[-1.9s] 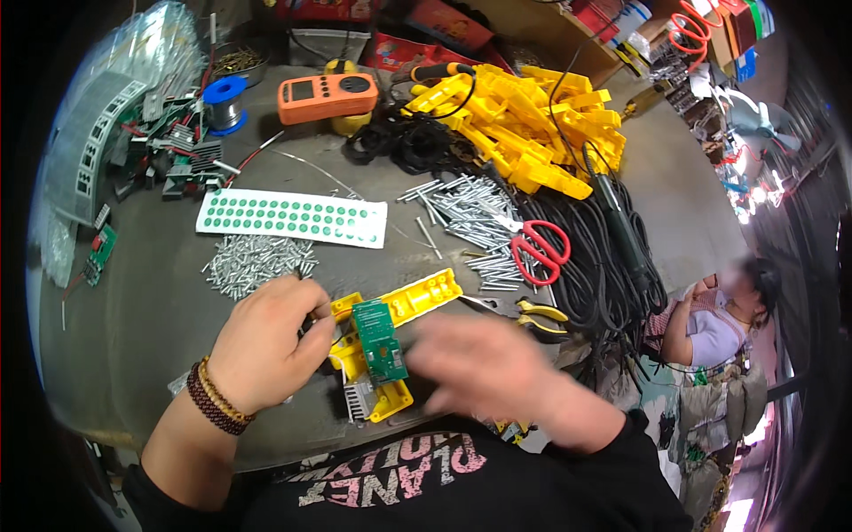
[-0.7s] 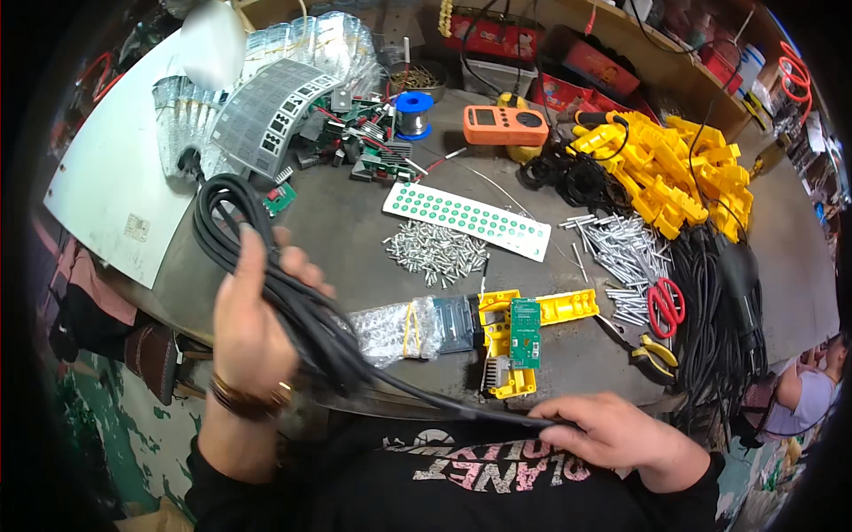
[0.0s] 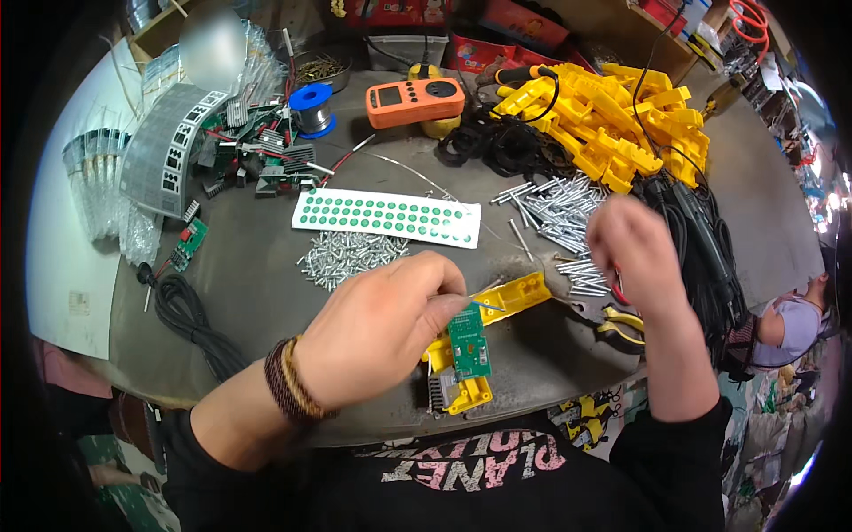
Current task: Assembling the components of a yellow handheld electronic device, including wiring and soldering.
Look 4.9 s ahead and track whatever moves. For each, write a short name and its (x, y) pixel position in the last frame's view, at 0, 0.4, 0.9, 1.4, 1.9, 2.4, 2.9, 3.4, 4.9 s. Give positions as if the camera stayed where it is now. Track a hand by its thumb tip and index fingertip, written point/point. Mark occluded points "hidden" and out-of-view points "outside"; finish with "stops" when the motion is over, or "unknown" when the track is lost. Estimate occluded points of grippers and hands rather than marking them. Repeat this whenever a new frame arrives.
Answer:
black coiled power cord: (197, 327) (201, 321) (201, 331) (215, 322) (213, 319) stops
black and yellow soldering iron: (513, 76) (509, 73) (552, 46) (597, 281) (561, 297) (577, 296) (577, 290) (573, 286) (581, 287)
left hand: (456, 324)/(453, 304) (462, 324)/(463, 308) (443, 353)/(444, 338) (453, 360)/(450, 345) (454, 364)/(450, 347) (460, 354)/(456, 340) (464, 339)/(460, 325) (467, 340)/(461, 329) (455, 342)/(455, 331)
right hand: (588, 224)/(585, 235) (508, 103)/(519, 60) (578, 50)/(582, 31) (658, 248)/(634, 250) (646, 269)/(620, 261) (661, 271)/(637, 263) (654, 262)/(627, 260) (650, 262)/(624, 257) (643, 257)/(623, 257)

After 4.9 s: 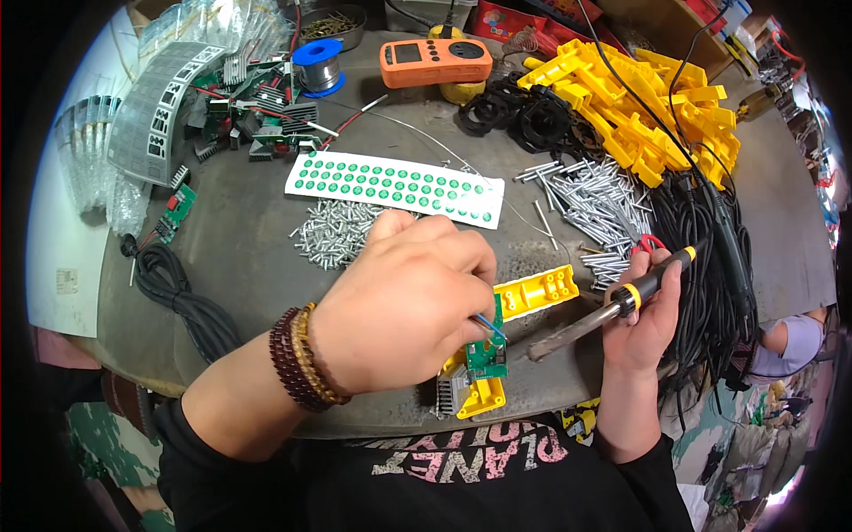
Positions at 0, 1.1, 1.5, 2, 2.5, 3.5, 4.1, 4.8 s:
black and yellow soldering iron: (628, 298) (618, 309) (610, 308) (611, 308) (609, 309) (639, 298) (621, 294) (620, 297)
left hand: (470, 340)/(470, 329) (450, 338)/(454, 326) stops
right hand: (678, 263)/(657, 260) (678, 277)/(656, 264) (678, 280)/(653, 262) (671, 282)/(658, 261) (665, 284)/(660, 262) (689, 269)/(672, 257) (670, 256)/(650, 261) (671, 258)/(652, 257)

